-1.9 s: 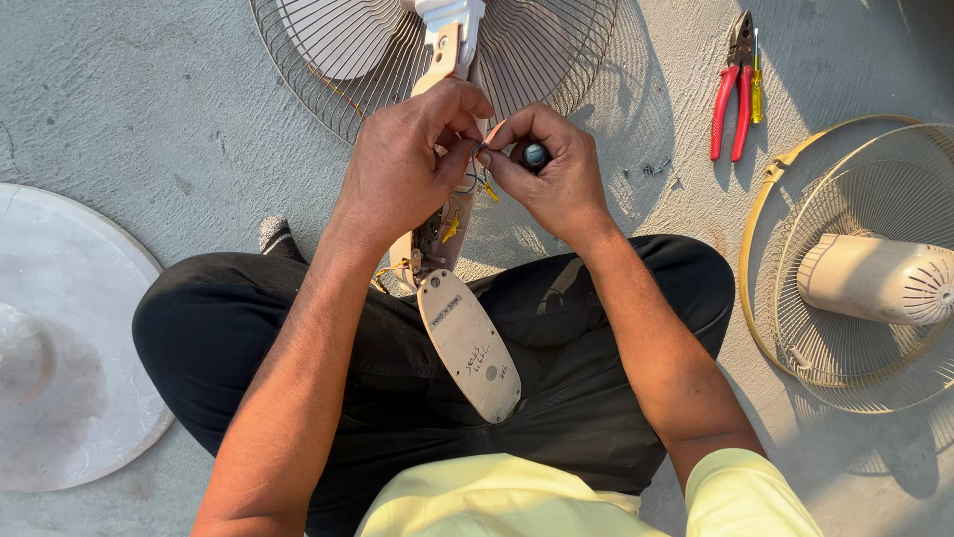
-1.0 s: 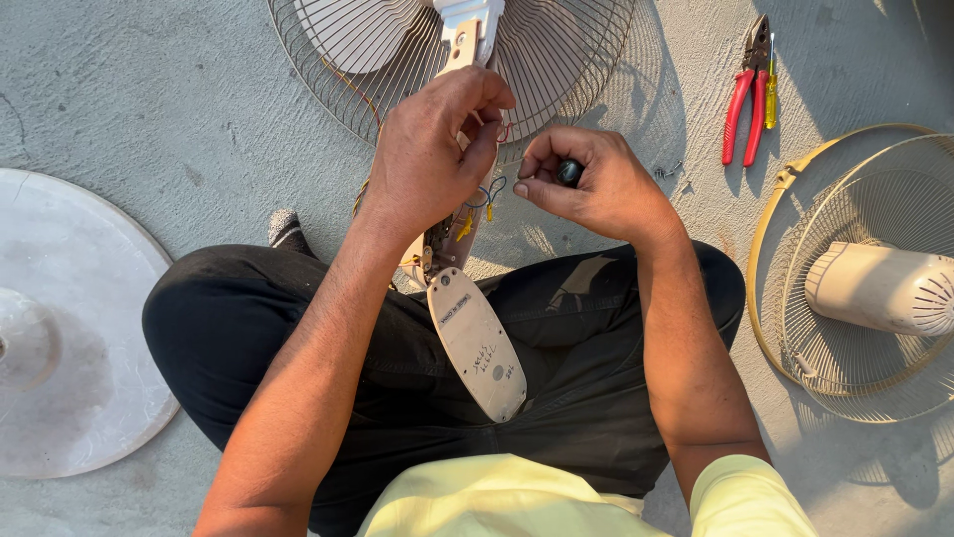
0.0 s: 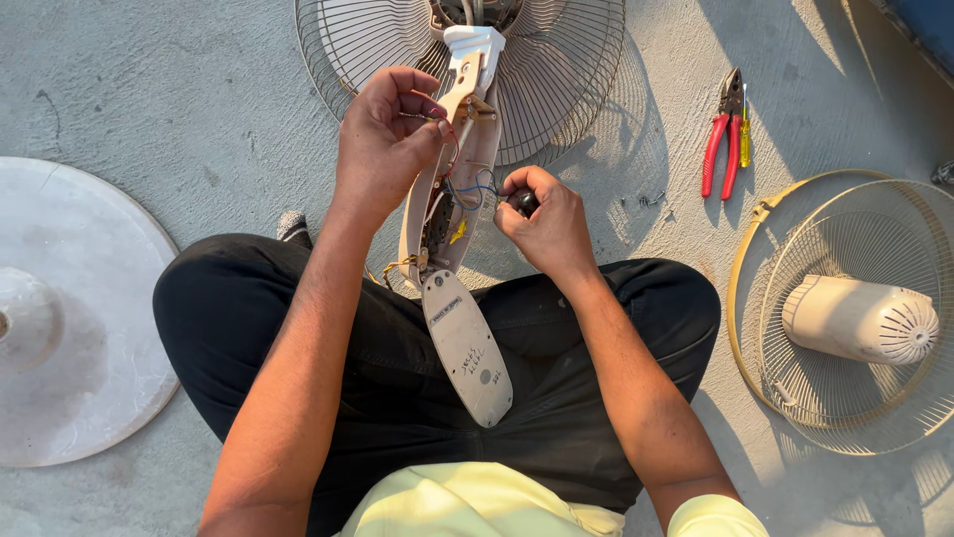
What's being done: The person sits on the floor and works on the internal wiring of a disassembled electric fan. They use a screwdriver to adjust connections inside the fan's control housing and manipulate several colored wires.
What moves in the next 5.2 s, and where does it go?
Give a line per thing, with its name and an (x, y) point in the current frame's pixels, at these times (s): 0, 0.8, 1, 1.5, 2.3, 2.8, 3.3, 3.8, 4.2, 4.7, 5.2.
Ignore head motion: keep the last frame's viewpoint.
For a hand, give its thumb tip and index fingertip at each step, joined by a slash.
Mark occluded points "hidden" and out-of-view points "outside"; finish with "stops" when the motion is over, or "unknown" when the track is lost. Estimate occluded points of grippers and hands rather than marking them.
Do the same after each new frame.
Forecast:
disassembled electric fan: (470, 97) (497, 106) (494, 106) (482, 111) (480, 104) (479, 104) (481, 106) (480, 106) (475, 110) (456, 54) (454, 117)
black-handled screwdriver: (523, 201) (557, 206) (568, 204) (572, 207) (578, 191) (584, 199) (560, 229) (578, 202) (551, 233) (585, 225) (551, 270)
colored wires with yellow tips: (467, 191) (498, 191) (502, 189) (499, 200) (498, 195) (497, 197) (497, 201) (501, 195) (488, 205) (463, 167) (453, 231)
left hand: (442, 122)/(434, 85) (462, 176)/(463, 168) (462, 178)/(476, 172) (452, 200)/(469, 184) (462, 209)/(476, 178) (464, 208)/(473, 173) (463, 206)/(474, 177) (462, 209)/(473, 173) (448, 208)/(481, 200) (411, 180)/(457, 175) (404, 234)/(446, 224)
right hand: (502, 207)/(507, 196) (527, 191)/(529, 189) (535, 190)/(538, 186) (530, 199)/(536, 193) (536, 180)/(545, 173) (536, 195)/(548, 174) (520, 229)/(515, 210) (540, 191)/(537, 184) (507, 223)/(507, 200) (537, 214)/(545, 206) (506, 285)/(506, 248)

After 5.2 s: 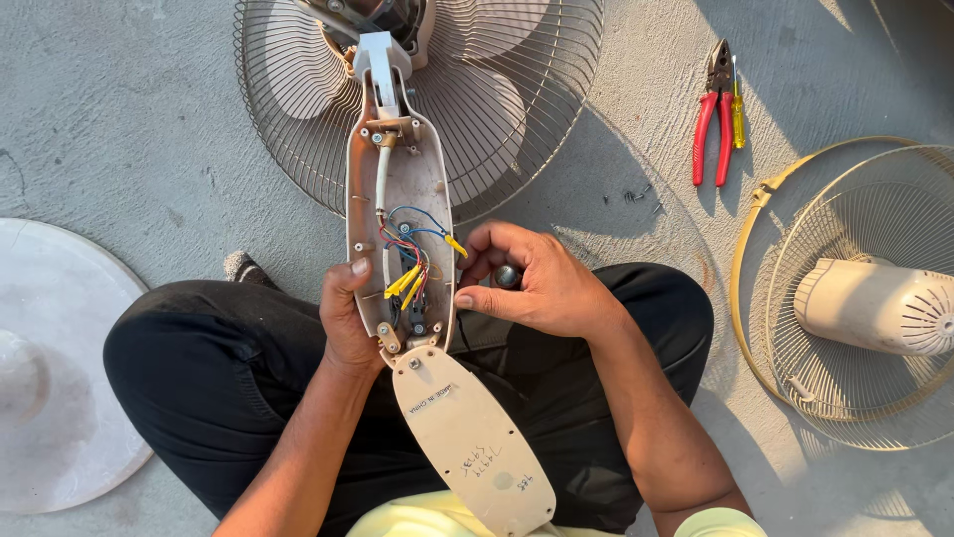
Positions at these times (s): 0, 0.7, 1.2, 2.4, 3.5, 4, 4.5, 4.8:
disassembled electric fan: (391, 139) (469, 185) (479, 193) (477, 186) stops
black-handled screwdriver: (507, 277) (594, 209) (570, 252) (592, 230) (594, 220) (576, 238) (598, 213) (575, 261)
colored wires with yellow tips: (411, 251) (505, 280) (518, 279) (517, 272) (520, 275) (519, 272) (519, 274) (506, 277)
left hand: (360, 263)/(405, 244) (470, 306)/(487, 265) (487, 310)/(495, 268) (484, 305)/(495, 261) stops
right hand: (460, 300)/(460, 261) (542, 219)/(542, 196) (539, 278)/(541, 252) (549, 263)/(547, 242) (552, 251)/(551, 228) (546, 276)/(543, 246) (553, 242)/(555, 215) (536, 309)/(517, 267)

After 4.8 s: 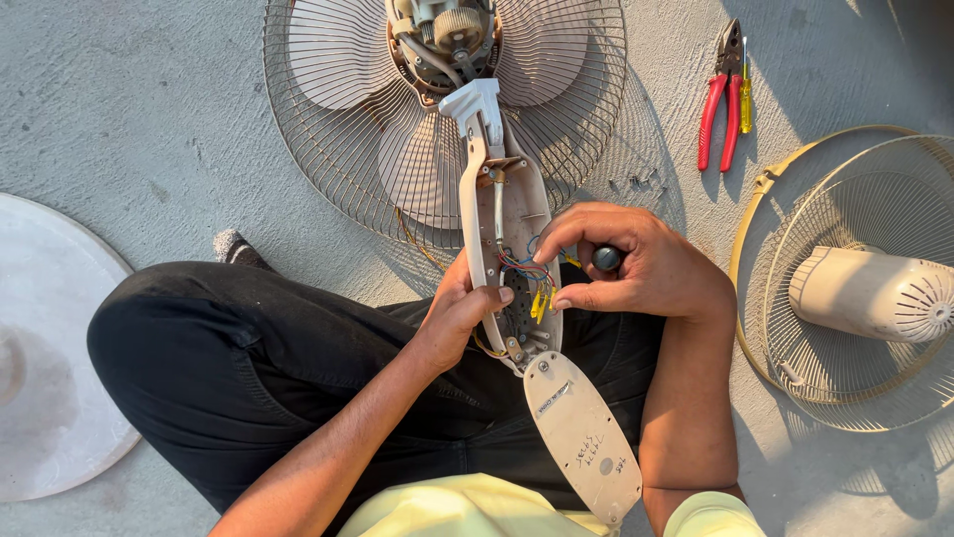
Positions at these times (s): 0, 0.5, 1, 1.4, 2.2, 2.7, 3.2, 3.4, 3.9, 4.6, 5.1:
black-handled screwdriver: (607, 258) (606, 281) (623, 257) (608, 266) (553, 288) (636, 238) (617, 243) (614, 246) (613, 253) (632, 242) (632, 227)
colored wires with yellow tips: (532, 270) (529, 262) (531, 265) (533, 266) (501, 290) (533, 268) stops
left hand: (502, 294)/(511, 245) (493, 291)/(504, 251) (495, 290)/(504, 249) (496, 291)/(506, 251) (517, 286)/(477, 207) (502, 248)/(456, 186) (500, 252)/(494, 207) (490, 247)/(503, 217) (496, 251)/(502, 218) (496, 253)/(500, 222) (501, 259)/(502, 218)
right hand: (561, 305)/(545, 261) (556, 316)/(534, 279) (564, 292)/(567, 261) (560, 292)/(571, 264) (500, 304)/(518, 282) (555, 250)/(567, 229) (557, 274)/(544, 233) (556, 276)/(551, 246) (557, 279)/(551, 252) (567, 272)/(564, 246) (557, 250)/(558, 230)

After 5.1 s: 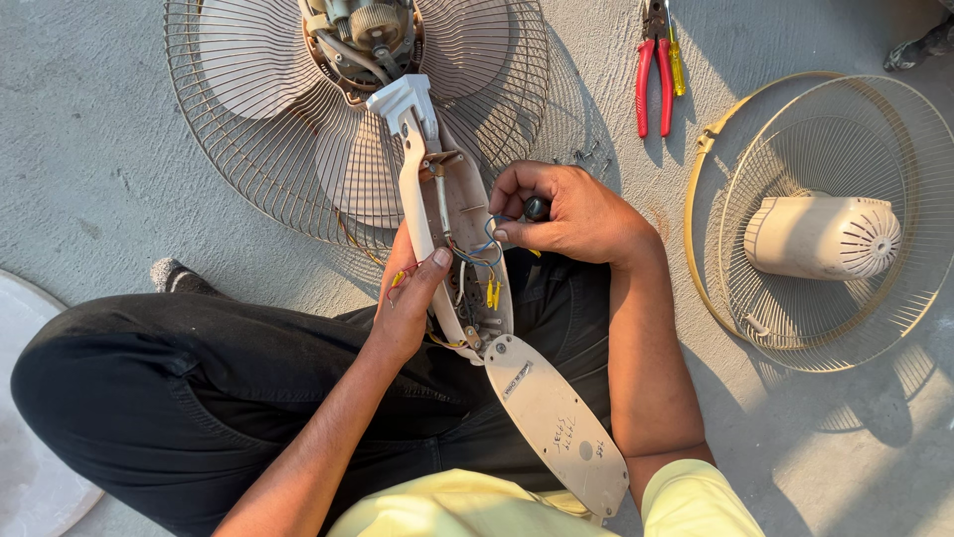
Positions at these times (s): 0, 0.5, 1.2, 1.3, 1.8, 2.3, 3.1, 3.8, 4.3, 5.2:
black-handled screwdriver: (537, 209) (570, 176) (561, 170) (551, 160) (507, 69) stops
left hand: (441, 255)/(441, 212) (435, 254)/(438, 219) (428, 248)/(434, 210) (426, 249)/(432, 211) (423, 252)/(430, 212) (428, 254)/(437, 215) (443, 244)/(446, 233) (439, 240)/(440, 225) (439, 239)/(441, 225) (439, 239)/(445, 232)
right hand: (498, 237)/(497, 216) (517, 188)/(519, 156) (551, 121)/(563, 113) (548, 106)/(564, 99) (575, 51)/(592, 41) (513, 275)/(512, 259) (508, 247)/(520, 249) (480, 324)/(487, 288) (469, 313)/(475, 297) (498, 306)/(501, 302)

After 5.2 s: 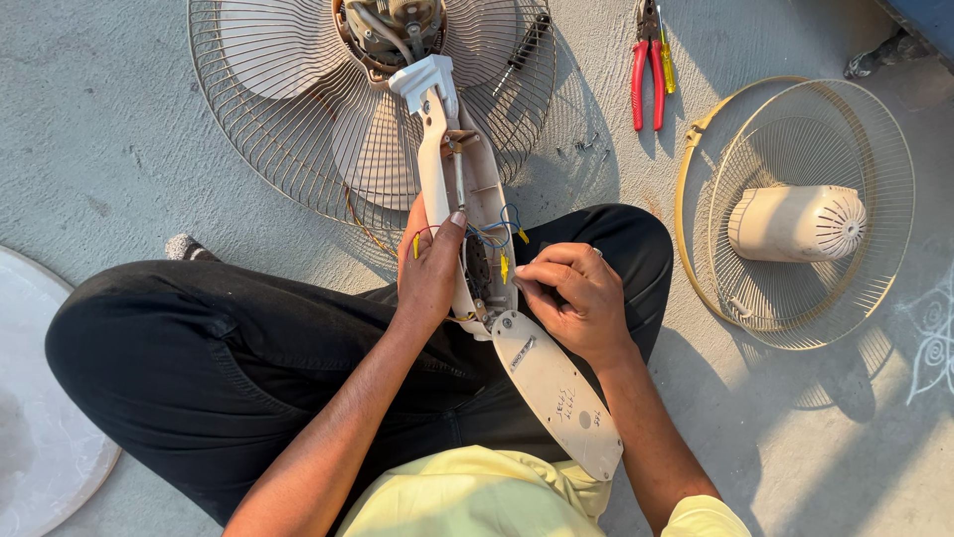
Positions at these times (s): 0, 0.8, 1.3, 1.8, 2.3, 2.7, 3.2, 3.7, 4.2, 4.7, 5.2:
disassembled electric fan: (453, 142) (456, 138) (458, 142) (458, 138) (463, 149) (469, 172) (458, 189) stops
colored wires with yellow tips: (496, 236) (498, 235) (501, 236) (499, 236) (505, 244) (515, 272) (502, 282) (504, 280) (499, 282) (499, 276) (500, 284)
left hand: (456, 219)/(455, 216) (456, 219)/(470, 227) (456, 217)/(460, 198) (456, 213)/(472, 229) (460, 216)/(470, 212) (454, 242)/(471, 250) (444, 266)/(478, 267) (445, 263)/(479, 263) stops
right hand: (519, 280)/(525, 273) (510, 269)/(522, 260) (531, 263)/(536, 254) (544, 255)/(544, 258) (544, 259)/(551, 258) (566, 299)/(556, 283) (548, 292)/(547, 282) (543, 285)/(557, 274) (515, 336)/(525, 313) (523, 320)/(523, 304) (531, 347)/(520, 337)

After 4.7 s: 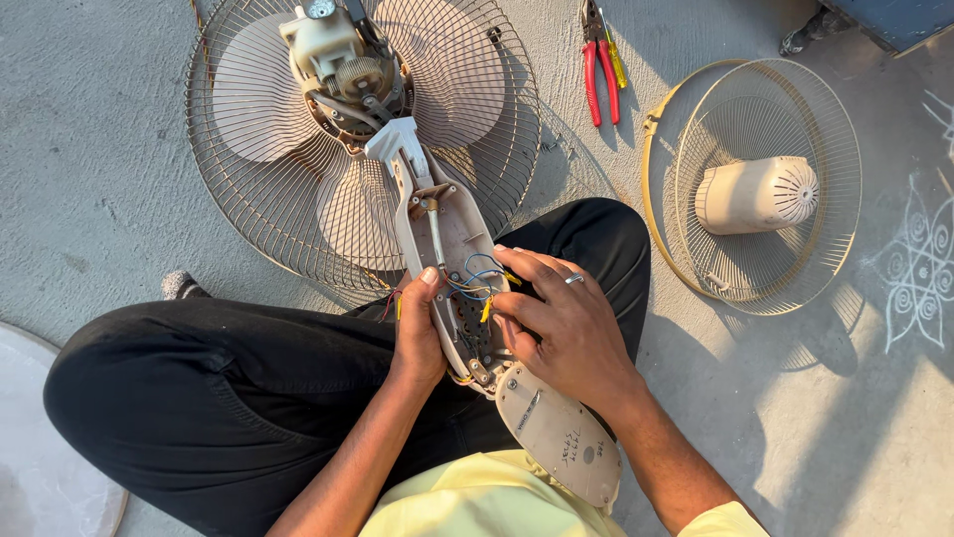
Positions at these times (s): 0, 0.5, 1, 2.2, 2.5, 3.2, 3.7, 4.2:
disassembled electric fan: (429, 198) (428, 199) (423, 203) (448, 216) stops
colored wires with yellow tips: (475, 280) (479, 289) (472, 292) (503, 310) (511, 310) stops
left hand: (427, 272)/(459, 268) (427, 274)/(455, 266) (411, 279)/(452, 278) (448, 302)/(489, 284) (454, 306)/(495, 288) (453, 304)/(489, 287) (454, 303)/(490, 288) (446, 308)/(487, 283)
right hand: (504, 319)/(502, 303) (517, 344)/(505, 335) (503, 313)/(514, 299) (551, 353)/(540, 344) (541, 353)/(540, 327) (552, 374)/(530, 351) (550, 366)/(536, 347) (543, 368)/(538, 352)

